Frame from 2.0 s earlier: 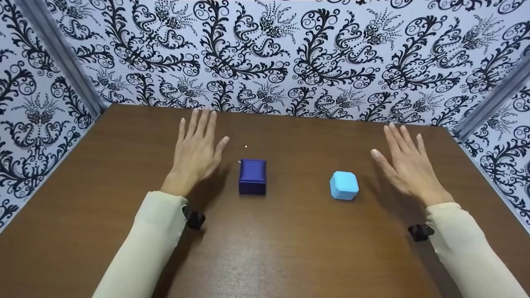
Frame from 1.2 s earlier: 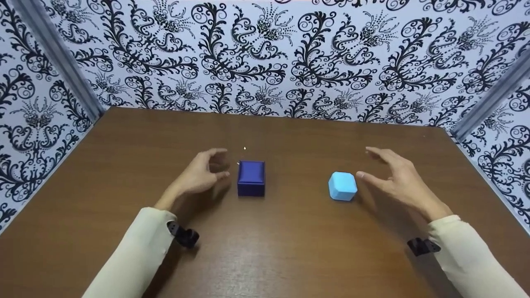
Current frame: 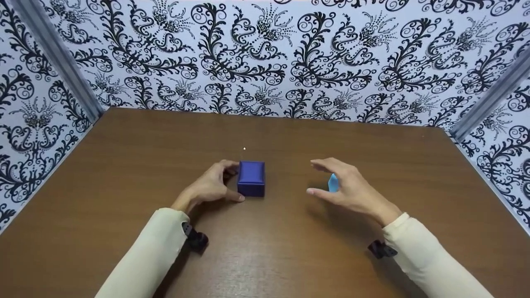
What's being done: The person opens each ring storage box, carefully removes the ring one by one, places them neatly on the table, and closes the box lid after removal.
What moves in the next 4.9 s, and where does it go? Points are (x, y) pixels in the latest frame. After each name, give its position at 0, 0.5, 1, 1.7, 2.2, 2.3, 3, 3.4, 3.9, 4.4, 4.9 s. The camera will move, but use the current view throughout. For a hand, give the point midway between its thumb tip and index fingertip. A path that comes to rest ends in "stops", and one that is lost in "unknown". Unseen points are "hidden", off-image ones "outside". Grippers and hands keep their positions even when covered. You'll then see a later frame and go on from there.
right hand: (311, 179) (290, 178) (272, 178) (262, 176) (258, 177) (258, 178) (258, 175) (258, 173) (258, 169) (259, 166) (258, 164)

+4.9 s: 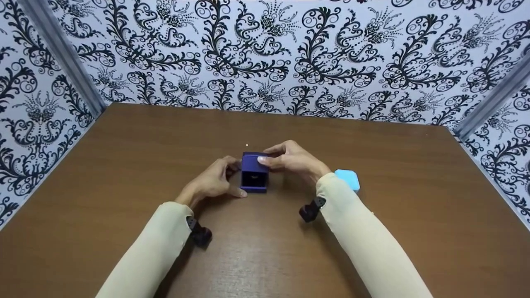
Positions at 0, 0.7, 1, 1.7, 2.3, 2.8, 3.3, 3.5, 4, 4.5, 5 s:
right hand: (261, 160) (262, 156) (261, 156) (262, 155) (262, 153) (267, 154) (271, 161) (270, 167) (264, 179) (260, 180) (259, 180)

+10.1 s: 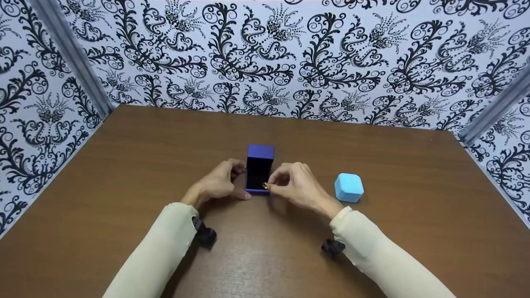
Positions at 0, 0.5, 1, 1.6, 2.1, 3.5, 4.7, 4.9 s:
gold ring: (265, 185) (262, 203) (260, 213) (261, 216) stops
right hand: (270, 189) (267, 207) (265, 215) (267, 218) (265, 219) (269, 203) (278, 164) (276, 162)

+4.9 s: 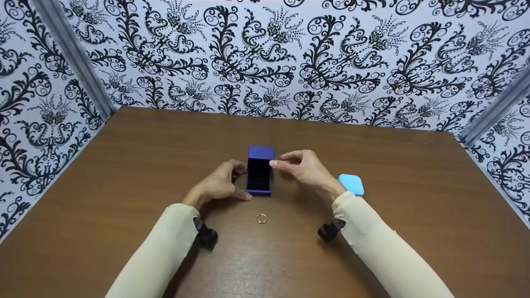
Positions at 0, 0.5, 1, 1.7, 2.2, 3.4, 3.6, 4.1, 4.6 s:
right hand: (277, 163) (274, 163) (270, 163) (270, 166) (269, 169) (269, 180) stops

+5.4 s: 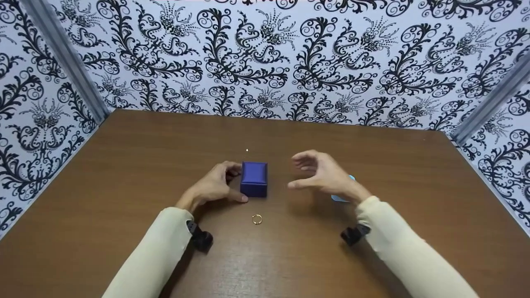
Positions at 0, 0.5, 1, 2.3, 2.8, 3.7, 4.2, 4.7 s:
left hand: (246, 186) (247, 179) (274, 163) (336, 186) (342, 188) stops
right hand: (293, 174) (349, 177) (360, 187) (352, 193) (347, 194) stops

